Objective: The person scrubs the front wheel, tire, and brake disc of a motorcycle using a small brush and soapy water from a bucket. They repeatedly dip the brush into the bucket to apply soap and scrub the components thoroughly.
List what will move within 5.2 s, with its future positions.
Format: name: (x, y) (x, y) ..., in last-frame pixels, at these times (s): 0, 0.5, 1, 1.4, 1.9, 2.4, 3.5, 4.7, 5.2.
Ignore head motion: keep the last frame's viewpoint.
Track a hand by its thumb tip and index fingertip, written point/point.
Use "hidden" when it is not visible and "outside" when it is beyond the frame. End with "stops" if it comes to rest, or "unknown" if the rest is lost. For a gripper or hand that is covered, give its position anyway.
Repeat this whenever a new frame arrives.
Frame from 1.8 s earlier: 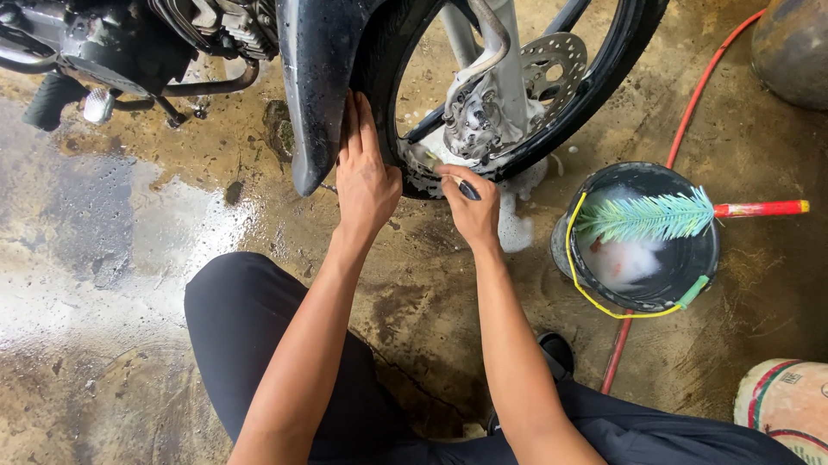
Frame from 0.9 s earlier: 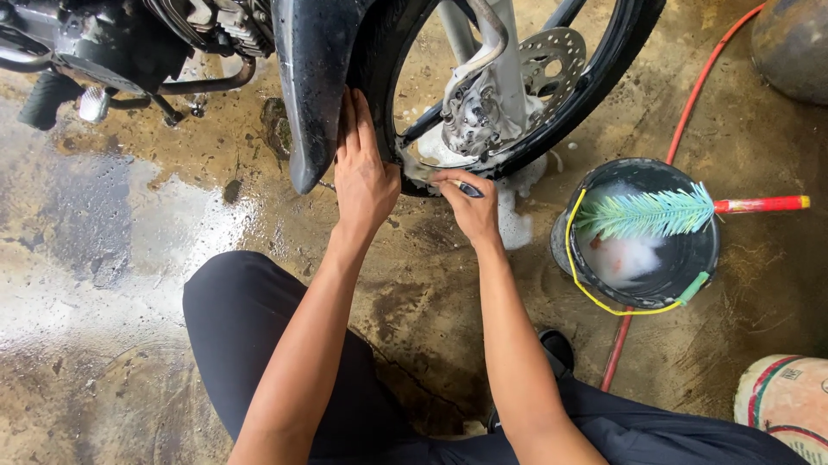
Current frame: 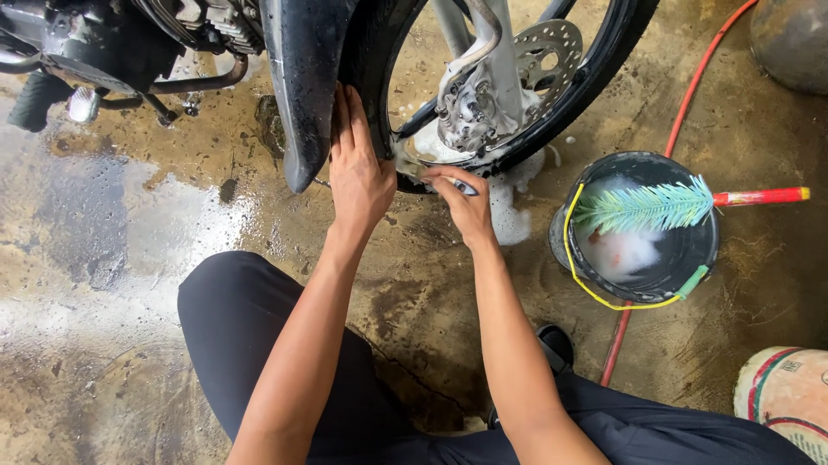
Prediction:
small paintbrush with black handle: (437, 177) (439, 177) (443, 177) (440, 176) (441, 171) (452, 171) (449, 175) (486, 175) (491, 172)
right hand: (432, 183)/(423, 173) (441, 183)/(431, 173) (442, 182)/(431, 171) (440, 182)/(431, 172) (443, 180)/(437, 167) (448, 177)/(441, 164) (444, 178)/(444, 172) (485, 185)/(478, 175) (491, 185)/(486, 174)

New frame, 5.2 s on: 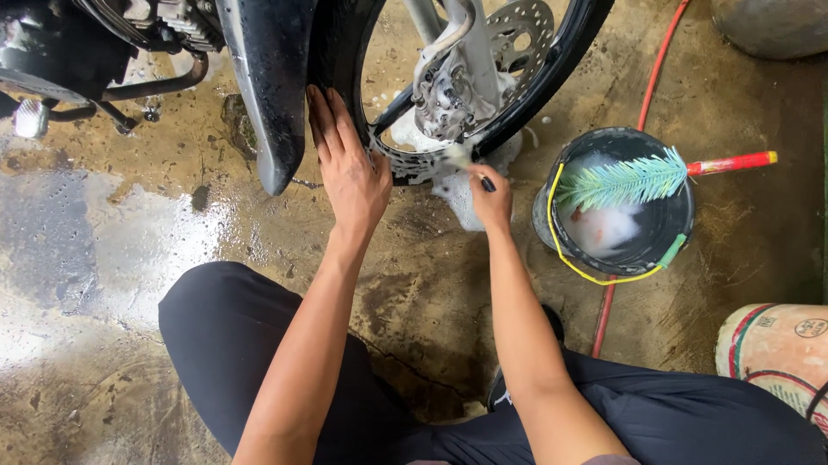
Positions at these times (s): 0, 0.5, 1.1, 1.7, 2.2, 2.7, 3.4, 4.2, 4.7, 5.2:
small paintbrush with black handle: (472, 168) (459, 174) (443, 177) (433, 179) (470, 167) (649, 191) (592, 224) (574, 146) (426, 155) (428, 147)
left hand: (379, 159)/(332, 91) (375, 157)/(334, 96) (381, 160)/(334, 91) (385, 163)/(337, 94) (414, 171)/(415, 138) (541, 221)/(583, 190) (541, 251)/(577, 224) (455, 150)/(504, 112) (367, 156)/(347, 85) (351, 161)/(340, 99)
right hand: (473, 181)/(467, 170) (459, 182)/(455, 172) (441, 183)/(436, 173) (432, 187)/(424, 178) (475, 179)/(465, 167) (655, 193)/(647, 185) (587, 228)/(585, 234) (593, 153)/(585, 139) (424, 162)/(416, 153) (421, 150)/(418, 143)

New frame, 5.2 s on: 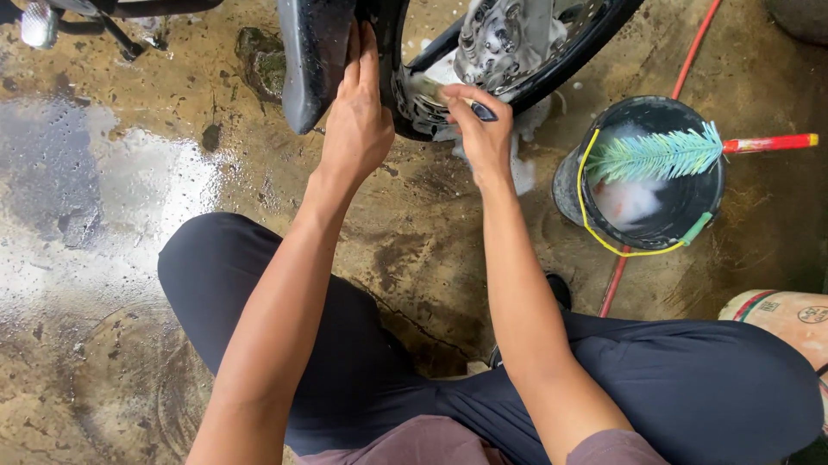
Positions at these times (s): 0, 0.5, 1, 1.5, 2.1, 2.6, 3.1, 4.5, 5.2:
small paintbrush with black handle: (453, 98) (451, 107) (459, 100) (459, 93) (456, 103) (460, 94) (457, 39) (447, 62) (449, 106)
right hand: (444, 101)/(442, 93) (446, 108)/(440, 100) (452, 104)/(448, 94) (462, 101)/(456, 84) (455, 108)/(451, 96) (461, 101)/(458, 85) (465, 55)/(462, 36) (446, 75)/(439, 60) (445, 113)/(434, 100)

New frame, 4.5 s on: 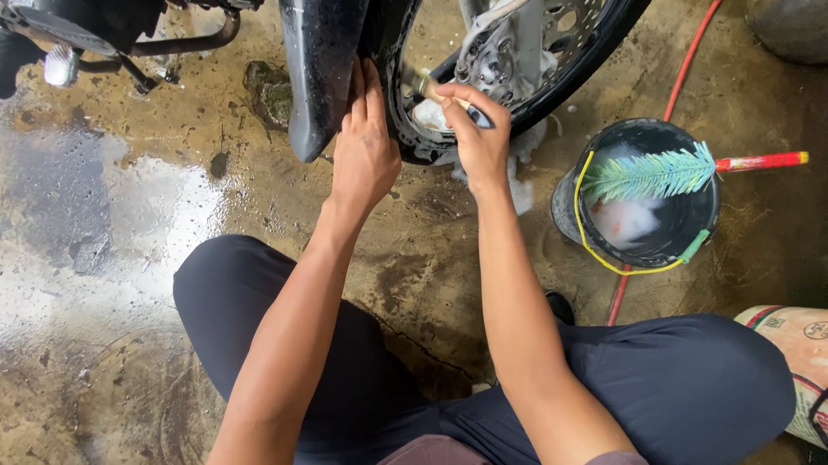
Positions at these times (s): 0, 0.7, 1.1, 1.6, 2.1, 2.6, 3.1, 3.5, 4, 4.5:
small paintbrush with black handle: (442, 94) (445, 134) (452, 113) (427, 98) (402, 88) (412, 120) (422, 124) (461, 147) (455, 162) (464, 148)
left hand: (379, 135)/(365, 69) (380, 135)/(364, 70) (380, 136)/(360, 68) (385, 132)/(355, 68) (373, 127)/(350, 63) (382, 139)/(361, 66) (385, 131)/(356, 67) (375, 141)/(350, 72) (386, 150)/(356, 83) (391, 148)/(354, 75)
right hand: (442, 106)/(435, 93) (442, 140)/(431, 128) (444, 131)/(443, 115) (431, 128)/(423, 107) (407, 110)/(402, 90) (411, 133)/(404, 119) (421, 139)/(411, 127) (456, 161)/(452, 148) (457, 162)/(455, 153) (468, 153)/(464, 143)

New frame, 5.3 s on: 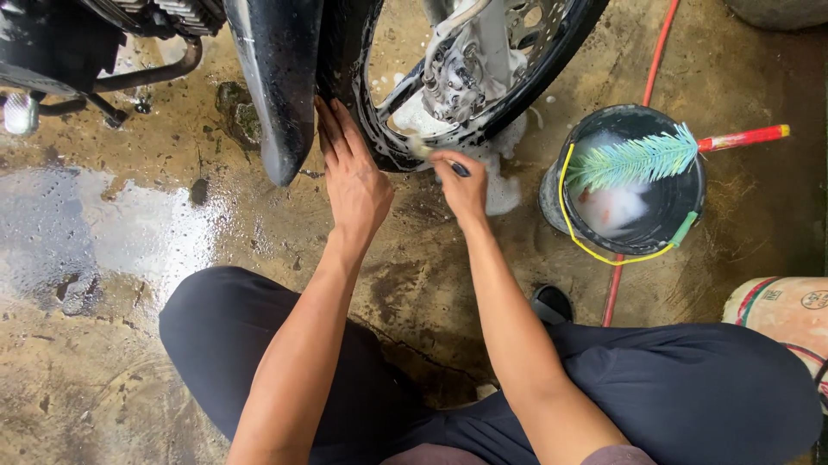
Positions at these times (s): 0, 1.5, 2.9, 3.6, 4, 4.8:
small paintbrush with black handle: (437, 156) (420, 146) (431, 161) (438, 161) (444, 165) (471, 152)
right hand: (435, 165)/(431, 158) (425, 153)/(422, 141) (430, 168)/(422, 160) (440, 164)/(437, 156) (448, 168)/(445, 159) (470, 161)/(469, 147)

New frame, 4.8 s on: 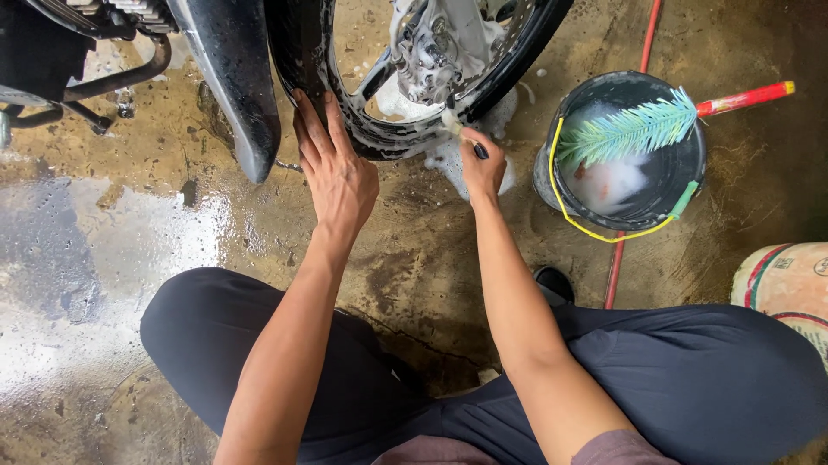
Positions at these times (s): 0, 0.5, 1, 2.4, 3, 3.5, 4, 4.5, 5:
small paintbrush with black handle: (466, 136) (466, 133) (475, 120) (474, 128) (476, 127) (465, 145) (466, 137) (460, 137) (445, 141)
right hand: (465, 146)/(463, 131) (466, 140)/(458, 129) (478, 121)/(477, 111) (479, 131)/(484, 123) (483, 133)/(486, 122) (462, 153)/(461, 142) (468, 149)/(463, 137) (458, 147)/(452, 134) (447, 146)/(445, 140)

